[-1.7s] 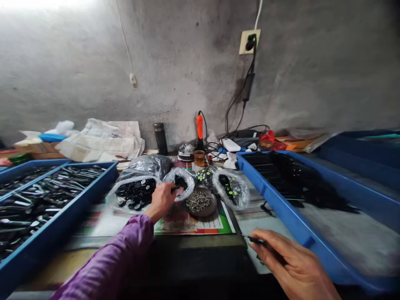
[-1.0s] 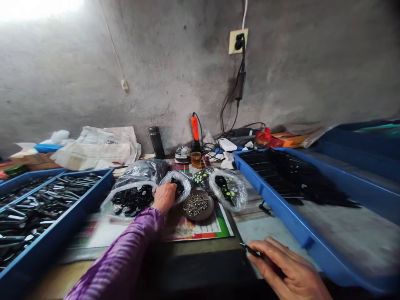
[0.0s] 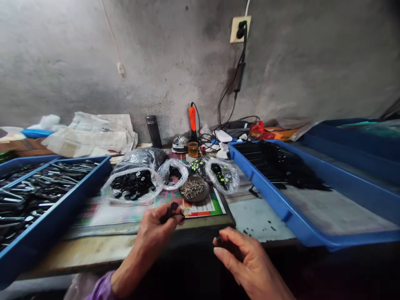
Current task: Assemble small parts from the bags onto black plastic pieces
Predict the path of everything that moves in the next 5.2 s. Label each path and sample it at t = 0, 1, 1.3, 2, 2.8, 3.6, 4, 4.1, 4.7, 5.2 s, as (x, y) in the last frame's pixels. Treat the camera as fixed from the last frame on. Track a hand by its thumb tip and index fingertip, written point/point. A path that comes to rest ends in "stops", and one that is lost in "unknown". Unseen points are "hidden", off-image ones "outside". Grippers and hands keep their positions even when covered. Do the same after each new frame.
long black plastic leg with round head: (226, 245) (185, 286) (184, 287) (183, 287) (184, 290) (183, 289) (180, 295) (180, 296) (184, 297) outside
long black plastic leg with round head: (170, 212) (163, 267) (164, 269) (162, 273) (164, 275) (165, 272) (163, 270) (163, 271) (161, 274) (179, 285)
small black plastic washer: (182, 218) (180, 274) (180, 275) (178, 279) (180, 281) (180, 280) hidden hidden hidden hidden
left hand: (182, 215)/(182, 218) (182, 276)/(180, 270) (182, 276)/(183, 271) (180, 278)/(180, 275) (179, 280)/(181, 277) (179, 279)/(180, 274) (177, 276)/(178, 278) (177, 275)/(177, 280) (170, 277)/(170, 283) (182, 293)/outside
right hand: (216, 246)/(216, 252) (181, 298)/outside (179, 299)/outside (178, 298)/outside outside outside outside outside outside outside/(175, 287)

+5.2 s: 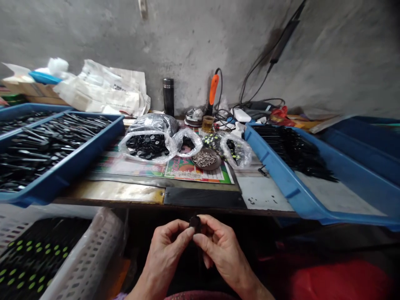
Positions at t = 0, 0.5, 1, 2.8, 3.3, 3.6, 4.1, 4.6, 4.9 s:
long black plastic leg with round head: (198, 234) (197, 235) (196, 234) hidden hidden hidden (158, 218) (185, 231) (191, 235)
black plastic head with stem: hidden hidden hidden hidden hidden (152, 149) (178, 182) (192, 214) (199, 220)
right hand: (192, 232)/(188, 226) (193, 236)/(188, 225) (197, 225)/(195, 229) (154, 157)/(152, 159) (149, 156)/(148, 160) (154, 158)/(153, 160) (170, 186)/(170, 186) (192, 211)/(191, 211) (199, 217)/(197, 218)

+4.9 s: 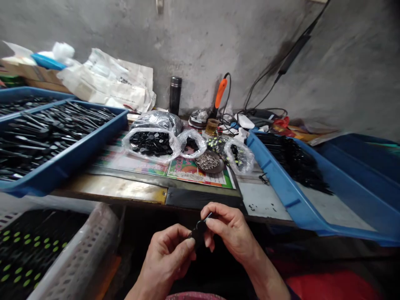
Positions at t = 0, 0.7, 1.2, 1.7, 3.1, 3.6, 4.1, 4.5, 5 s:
long black plastic leg with round head: (195, 238) (195, 243) (200, 249) (198, 248) hidden hidden (188, 218) (188, 218) (191, 224)
black plastic head with stem: (203, 223) (205, 235) (205, 237) (200, 237) hidden hidden (192, 211) (191, 211) (195, 215)
tiny metal screw: hidden hidden hidden hidden hidden hidden (215, 172) (206, 196) (195, 222)
left hand: (200, 236)/(195, 247) (200, 244)/(202, 251) (207, 243)/(201, 258) (206, 241)/(197, 256) unknown
right hand: (204, 221)/(201, 221) (208, 231)/(206, 233) (203, 228)/(203, 237) (199, 227)/(200, 237) (215, 174)/(214, 170) (216, 173)/(213, 171) (217, 171)/(214, 174) (209, 194)/(209, 199) (199, 221)/(198, 227)

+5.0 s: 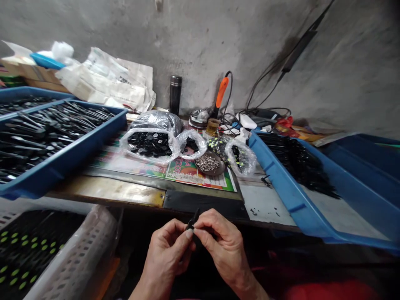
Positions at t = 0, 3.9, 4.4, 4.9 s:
long black plastic leg with round head: (189, 230) hidden hidden (205, 229)
black plastic head with stem: (193, 220) hidden hidden (208, 223)
small black cap with green dot: hidden hidden (247, 164) (249, 177)
right hand: (197, 227)/(196, 234) (236, 162)/(238, 162) (242, 161)/(245, 166) (251, 177)/(249, 174)

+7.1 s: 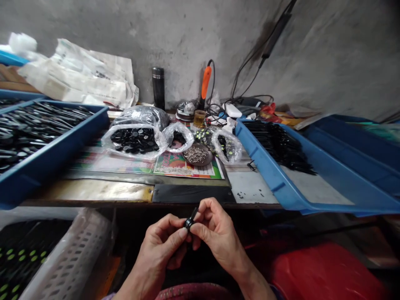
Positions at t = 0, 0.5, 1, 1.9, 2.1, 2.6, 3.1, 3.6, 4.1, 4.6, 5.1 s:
long black plastic leg with round head: (188, 228) (185, 226) (184, 223) (179, 221) (179, 222) (178, 222) (176, 220) stops
black plastic head with stem: (191, 219) (190, 217) (187, 214) (182, 213) (181, 213) (179, 213) (179, 212) (177, 212) stops
small black cap with green dot: (191, 226) (189, 224) (187, 221) (183, 220) (183, 220) (181, 220) (180, 218) (178, 219) stops
left hand: (191, 226)/(188, 232) (191, 228)/(185, 231) (187, 222)/(184, 225) (181, 221)/(178, 226) (181, 220)/(181, 228) (180, 220)/(180, 227) (179, 219)/(179, 226) (177, 220)/(177, 224) (176, 221)/(177, 224) stops
right hand: (190, 225)/(200, 216) (187, 222)/(196, 206) (186, 218)/(197, 209) (187, 222)/(182, 221) (187, 222)/(183, 219) (184, 220)/(183, 219) (181, 222)/(188, 208) (181, 222)/(180, 216) (179, 222)/(181, 219) (178, 223)/(180, 213) (177, 221)/(179, 218)

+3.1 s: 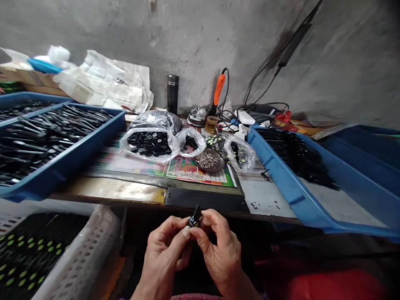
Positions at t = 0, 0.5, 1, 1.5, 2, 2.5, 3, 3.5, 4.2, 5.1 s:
right hand: (197, 228)/(203, 215) (197, 229)/(195, 222) (196, 228)/(196, 225) (195, 229)/(196, 219) (193, 227)/(194, 224) (189, 230)/(198, 201) (196, 216)/(202, 196) (194, 219)/(200, 197) (194, 222)/(200, 202) (194, 227)/(195, 232)

